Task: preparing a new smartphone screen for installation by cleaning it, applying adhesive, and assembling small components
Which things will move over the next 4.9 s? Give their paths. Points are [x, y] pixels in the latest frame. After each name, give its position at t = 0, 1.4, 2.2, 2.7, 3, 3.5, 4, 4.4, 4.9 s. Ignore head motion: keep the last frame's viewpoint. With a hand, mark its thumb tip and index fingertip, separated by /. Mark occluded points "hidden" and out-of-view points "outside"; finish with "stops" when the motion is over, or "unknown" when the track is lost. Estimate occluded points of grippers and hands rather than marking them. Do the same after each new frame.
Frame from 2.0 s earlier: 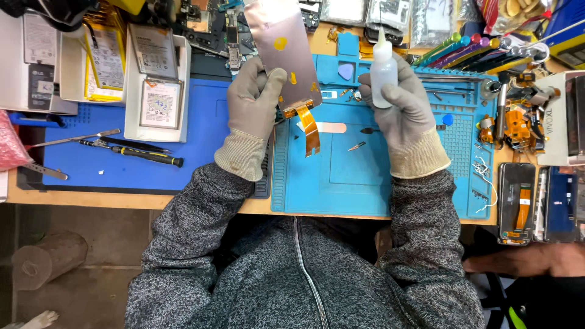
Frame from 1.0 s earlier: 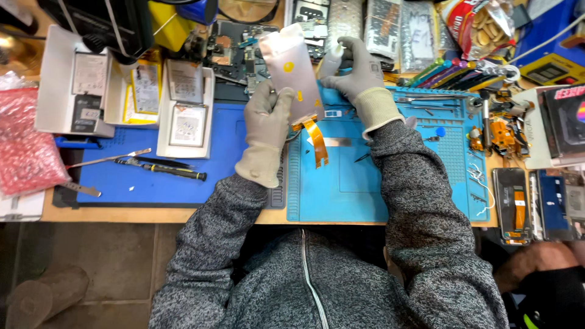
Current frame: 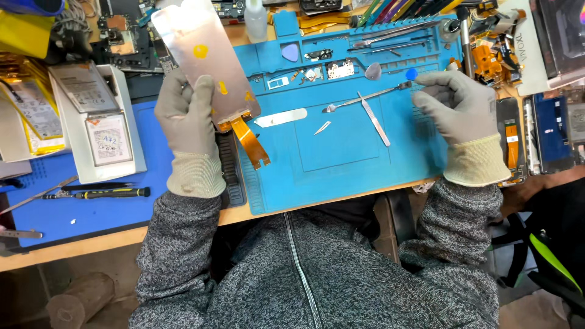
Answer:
smartphone screen with orange flex cable: [207, 66] [226, 69] [226, 69] [233, 74] [241, 79] [252, 87] [282, 110] [288, 112] [288, 110]
blue-handled double-ended pry tool: [395, 48] [395, 48] [380, 44] [388, 38] [405, 60] [345, 76] [299, 99] [291, 111] [281, 108]
left hand: [205, 78]/[204, 82] [221, 82]/[220, 74] [222, 81]/[220, 74] [226, 85]/[226, 88] [233, 88]/[235, 91] [242, 97]/[243, 90] [273, 124]/[273, 114] [280, 129]/[274, 119] [277, 137]/[267, 128]
right hand: [416, 91]/[421, 78] [378, 51]/[385, 42] [379, 51]/[383, 37] [382, 49]/[390, 40] [423, 40]/[414, 34] [347, 70]/[352, 56] [315, 93]/[315, 89] [297, 126]/[297, 116] [291, 123]/[300, 108]

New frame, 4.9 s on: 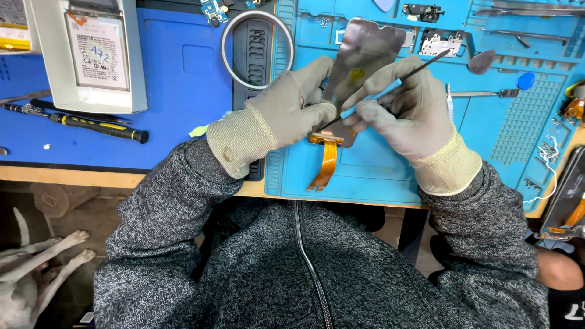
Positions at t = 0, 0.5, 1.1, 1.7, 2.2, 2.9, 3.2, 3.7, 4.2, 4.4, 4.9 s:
right hand: [359, 105]/[379, 87] [362, 99]/[384, 83] [357, 104]/[378, 87] [356, 102]/[379, 85] [353, 103]/[374, 88] [356, 108]/[386, 91] [353, 111]/[392, 74] [354, 114]/[393, 80] stops

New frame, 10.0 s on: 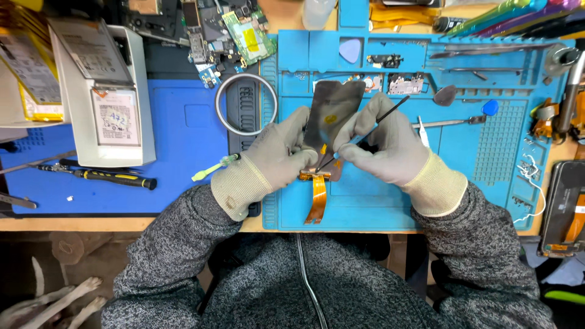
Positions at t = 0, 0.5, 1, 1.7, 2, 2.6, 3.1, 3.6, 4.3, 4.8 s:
left hand: [309, 158]/[310, 141] [310, 154]/[316, 142] [308, 158]/[316, 147] [309, 156]/[315, 144] [312, 154]/[317, 141] stops
right hand: [341, 149]/[368, 128] [343, 146]/[358, 130] [344, 144]/[359, 130] [344, 146]/[357, 131] [344, 147]/[359, 130] [343, 147]/[358, 131] [345, 146]/[360, 130] [346, 147]/[361, 132] [347, 145]/[362, 128] [346, 147]/[357, 133]

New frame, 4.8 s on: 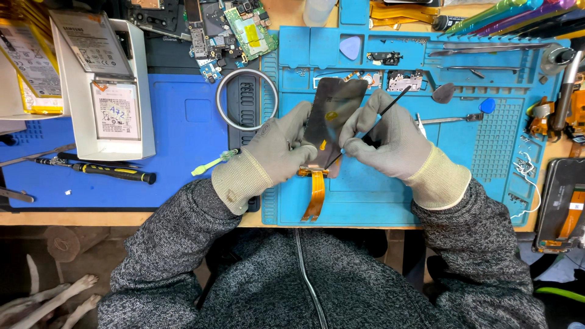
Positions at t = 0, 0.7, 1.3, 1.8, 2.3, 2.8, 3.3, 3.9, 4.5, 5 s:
smartphone screen with orange flex cable: [332, 123] [332, 123] [331, 124] [330, 126] [310, 96] [306, 107] [286, 96] [267, 122] [256, 116] [277, 163]
blue-handled double-ended pry tool: [364, 132] [365, 131] [364, 132] [363, 135] [418, 131] hidden hidden [340, 174] stops
left hand: [310, 153]/[321, 136] [310, 152]/[321, 134] [312, 154]/[322, 130] [309, 155]/[320, 133] [313, 129]/[316, 111] [280, 111]/[298, 107] [276, 120]/[294, 114] [282, 126]/[297, 120] [295, 138]/[302, 127] [309, 160]/[309, 144]
right hand: [345, 142]/[357, 128] [350, 141]/[360, 123] [347, 144]/[359, 128] [345, 145]/[356, 129] [407, 117]/[399, 108] [371, 170]/[363, 141] [315, 172]/[320, 164] [313, 125]/[336, 154] [323, 145]/[327, 168] [318, 136]/[338, 143]

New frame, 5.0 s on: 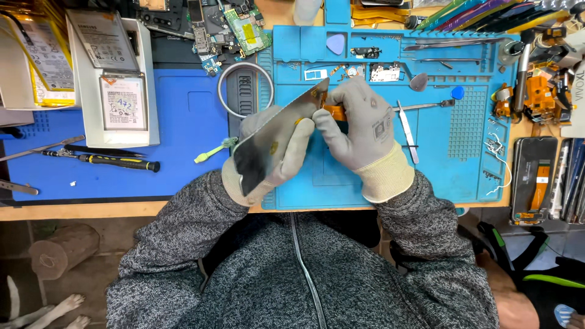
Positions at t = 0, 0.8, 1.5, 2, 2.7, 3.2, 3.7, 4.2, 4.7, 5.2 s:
smartphone screen with orange flex cable: [279, 137] [310, 146] [294, 125] [289, 123] [280, 117] [277, 128] [280, 129] [271, 113] [264, 102] [253, 98]
left hand: [308, 133]/[306, 122] [321, 136]/[314, 123] [309, 126]/[314, 113] [309, 122]/[308, 108] [329, 119]/[319, 99] [318, 122]/[327, 114] [311, 128]/[305, 117] [307, 126]/[296, 108] [309, 119]/[290, 94] [303, 118]/[276, 88]
right hand: [316, 107]/[334, 115] [325, 105]/[336, 126] [333, 107]/[338, 124] [335, 109]/[332, 128] [334, 111]/[334, 129] [332, 98]/[340, 132] [321, 108]/[332, 131] [319, 116]/[331, 139] [320, 121]/[333, 140] [325, 123]/[330, 141]

